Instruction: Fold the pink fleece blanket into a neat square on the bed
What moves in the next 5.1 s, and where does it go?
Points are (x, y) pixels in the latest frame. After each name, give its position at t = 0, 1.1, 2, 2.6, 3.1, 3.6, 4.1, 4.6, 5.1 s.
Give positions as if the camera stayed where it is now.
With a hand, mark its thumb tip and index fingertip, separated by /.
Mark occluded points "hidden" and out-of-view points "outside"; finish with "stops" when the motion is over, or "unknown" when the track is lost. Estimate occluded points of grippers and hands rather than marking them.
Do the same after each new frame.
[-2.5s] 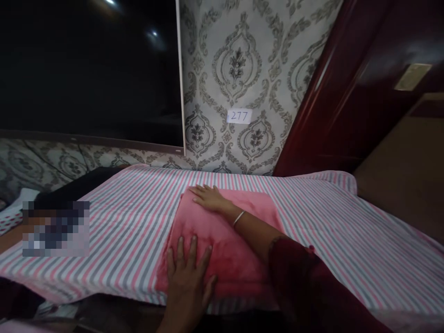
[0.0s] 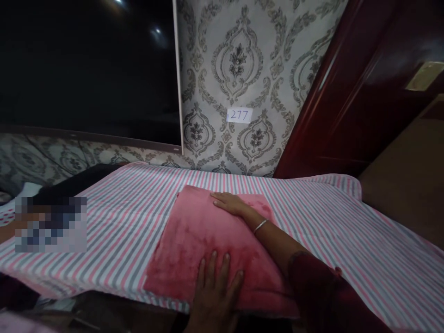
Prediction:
left hand: (235, 297)/(241, 270) (208, 283)/(206, 253) (206, 253)/(209, 230) (246, 247)/(256, 228) (246, 246)/(255, 229) (245, 238)/(246, 218) (204, 242)/(203, 219) (201, 268)/(203, 243) (200, 276)/(207, 249)
right hand: (212, 202)/(210, 195) (179, 200)/(180, 197) (230, 216)/(227, 201) (242, 207)/(236, 197) (246, 197)/(244, 192) (253, 222)/(251, 204) (256, 248)/(252, 229) (287, 285)/(286, 255) (290, 280)/(290, 252)

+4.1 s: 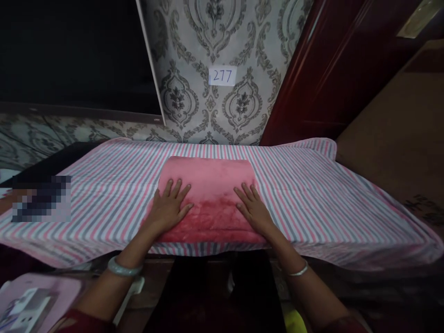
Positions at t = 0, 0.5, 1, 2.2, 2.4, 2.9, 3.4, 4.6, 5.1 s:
left hand: (190, 204)/(189, 186) (186, 221)/(187, 203) (187, 228)/(192, 208) (237, 246)/(239, 224) (237, 247)/(238, 225) (216, 241)/(224, 219) (216, 250)/(212, 224) (190, 246)/(181, 220) (188, 245)/(182, 220)
right hand: (236, 204)/(234, 190) (257, 226)/(259, 206) (260, 222)/(263, 203) (219, 196)/(211, 180) (221, 179)/(218, 167) (216, 178)/(213, 167) (192, 183)/(187, 170) (161, 180)/(161, 174) (162, 170)/(163, 159)

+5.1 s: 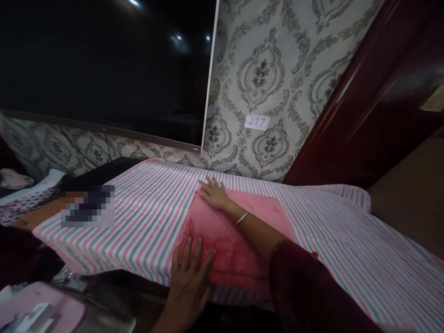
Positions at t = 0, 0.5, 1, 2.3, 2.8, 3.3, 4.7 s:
pink fleece blanket: (236, 233) (236, 233) (236, 233) (261, 175) (239, 246) (244, 221) (232, 230)
left hand: (216, 283)/(215, 250) (215, 241)/(215, 220) (212, 242)/(209, 221) (272, 120)/(272, 124) (191, 214)/(190, 209) unknown
right hand: (198, 193)/(198, 182) (268, 250)/(265, 230) (277, 258)/(272, 238) (284, 253)/(258, 256) (303, 261)/(287, 253) (307, 225)/(299, 217) (283, 220)/(282, 213)

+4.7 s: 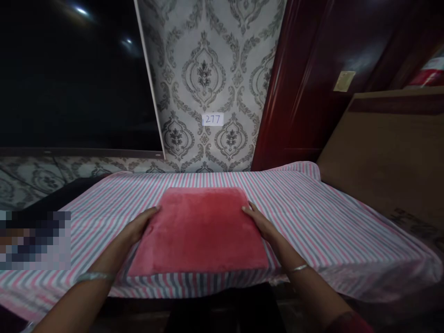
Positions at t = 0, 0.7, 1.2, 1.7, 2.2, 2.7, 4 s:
right hand: (242, 206)/(246, 200) (227, 204)/(222, 193) (209, 222)/(198, 209) (214, 202)/(210, 192) (185, 228)/(172, 219) unknown

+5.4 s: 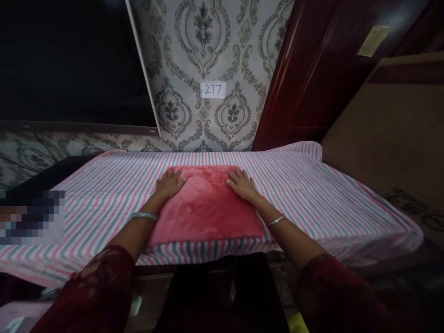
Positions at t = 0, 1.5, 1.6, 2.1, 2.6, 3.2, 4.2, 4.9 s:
pink fleece blanket: (207, 202) (207, 202) (198, 203) (203, 178) (193, 157) (196, 206) (203, 200) (203, 200)
left hand: (185, 177)/(180, 170) (240, 227)/(248, 211) (242, 225)/(248, 208) (228, 155)/(228, 149) (120, 108)/(125, 108) (152, 187)/(146, 185) (149, 213)/(145, 212) (148, 213)/(147, 221)
right hand: (226, 180)/(227, 172) (260, 215)/(259, 205) (263, 213)/(260, 206) (252, 218)/(243, 214) (258, 190)/(233, 188) (232, 204)/(235, 189) (251, 206)/(249, 197) (253, 214)/(254, 217)

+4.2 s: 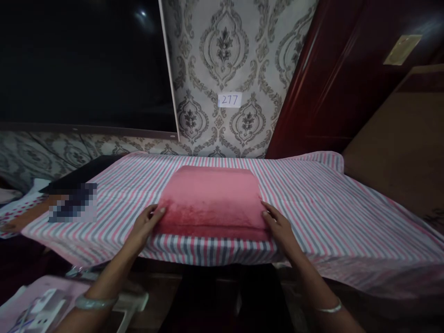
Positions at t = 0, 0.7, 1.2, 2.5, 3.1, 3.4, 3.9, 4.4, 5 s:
left hand: (167, 207)/(163, 207) (165, 207)/(163, 215) (200, 203)/(190, 185) (208, 235)/(206, 219) (191, 227)/(196, 213) (189, 224)/(191, 209) (186, 224)/(190, 209) (233, 229)/(232, 211) (231, 233)/(235, 215)
right hand: (262, 211)/(261, 202) (264, 220)/(265, 223) (225, 208)/(226, 191) (187, 180)/(186, 173) (181, 187)/(176, 178) (175, 192)/(171, 184) (177, 174)/(177, 169) (213, 194)/(206, 186) (215, 175)/(213, 171)

